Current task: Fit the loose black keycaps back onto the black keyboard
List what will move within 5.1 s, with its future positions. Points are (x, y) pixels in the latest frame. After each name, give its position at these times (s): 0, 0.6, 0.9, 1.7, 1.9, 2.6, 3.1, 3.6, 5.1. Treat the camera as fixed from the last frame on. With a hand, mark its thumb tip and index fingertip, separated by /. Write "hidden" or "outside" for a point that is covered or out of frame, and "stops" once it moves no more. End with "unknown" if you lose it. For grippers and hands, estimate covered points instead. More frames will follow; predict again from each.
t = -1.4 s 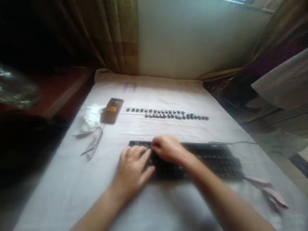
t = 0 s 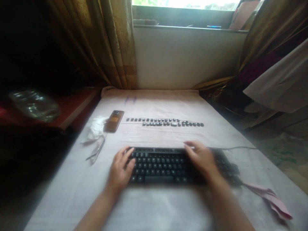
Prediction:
black keyboard: (177, 166) (176, 167) (174, 167) (169, 166) stops
left hand: (132, 160)/(133, 150) (127, 161)/(126, 151) (123, 159)/(124, 150) (112, 143)/(119, 145) stops
right hand: (186, 147)/(184, 145) (216, 151)/(214, 145) (214, 153)/(212, 148) (171, 139)/(168, 139) (165, 141)/(162, 141) (166, 145)/(164, 145) stops

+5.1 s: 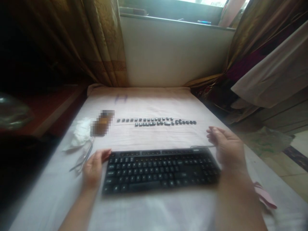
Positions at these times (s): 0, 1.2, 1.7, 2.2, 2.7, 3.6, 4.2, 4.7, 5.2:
black keycap: (137, 124) (135, 125) (139, 155) (136, 157) (136, 158) (138, 158) (137, 158) (138, 157) hidden
left hand: (100, 150)/(109, 151) (99, 150)/(110, 152) (107, 155)/(114, 153) (130, 174)/(134, 163) (134, 174)/(135, 161) (134, 174)/(135, 161) (134, 173)/(136, 161) (132, 175)/(135, 161) (131, 174)/(134, 161)

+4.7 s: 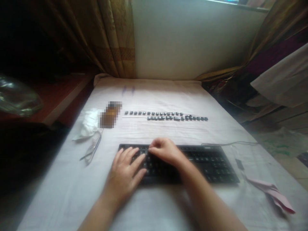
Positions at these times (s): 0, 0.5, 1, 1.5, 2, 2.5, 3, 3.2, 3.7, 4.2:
black keycap: (149, 118) (149, 118) (149, 118) (150, 126) (151, 152) stops
left hand: (142, 168)/(144, 155) (141, 168)/(144, 155) (140, 168)/(144, 155) (141, 168)/(144, 155) (150, 171)/(150, 158) stops
right hand: (152, 150)/(150, 151) (152, 130)/(150, 132) (150, 120)/(149, 118) (152, 128)/(150, 127) (154, 155)/(151, 153) (153, 155)/(151, 154) (154, 154)/(150, 152) (156, 155)/(150, 151) (158, 157)/(151, 157) (163, 154)/(155, 154)

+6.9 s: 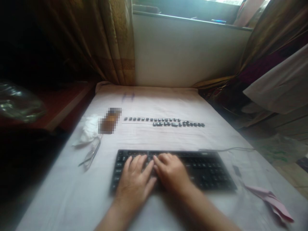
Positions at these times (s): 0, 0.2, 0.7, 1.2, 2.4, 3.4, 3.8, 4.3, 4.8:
black keyboard: (170, 171) (170, 171) (167, 170) (155, 173) (151, 169) stops
black keycap: (154, 124) (154, 124) (154, 124) (154, 124) (155, 123) (144, 154) (142, 158) (142, 158) (146, 159)
left hand: (153, 176)/(153, 162) (152, 176)/(153, 163) (138, 178)/(140, 165) (135, 179)/(136, 165) (138, 181)/(142, 169) (141, 176)/(141, 162) (142, 175)/(141, 160) (143, 175)/(141, 160) (143, 175)/(143, 161)
right hand: (157, 163)/(153, 158) (164, 160)/(158, 156) (212, 157)/(209, 151) (202, 154)/(198, 147) (155, 127)/(154, 125) (146, 155)/(143, 157) (147, 159)/(142, 158) (145, 160)/(141, 157) (148, 162)/(145, 160)

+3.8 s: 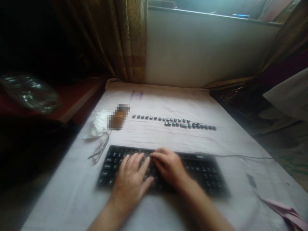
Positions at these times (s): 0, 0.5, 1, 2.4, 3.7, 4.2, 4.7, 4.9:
right hand: (156, 158)/(150, 156) (153, 159)/(149, 155) (157, 161)/(153, 159) (153, 160)/(151, 158) (154, 155)/(150, 157) (154, 155)/(151, 157) (154, 154)/(152, 156) (159, 149)/(159, 151)

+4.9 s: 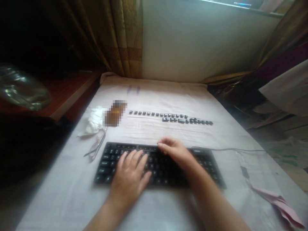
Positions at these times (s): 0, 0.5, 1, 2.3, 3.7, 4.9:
black keycap: (164, 119) (164, 119) (164, 120) (153, 154) stops
right hand: (157, 146)/(157, 147) (169, 123)/(166, 122) (165, 120)/(164, 120) (155, 156)/(152, 154) (155, 153)/(153, 154) (157, 150)/(156, 152)

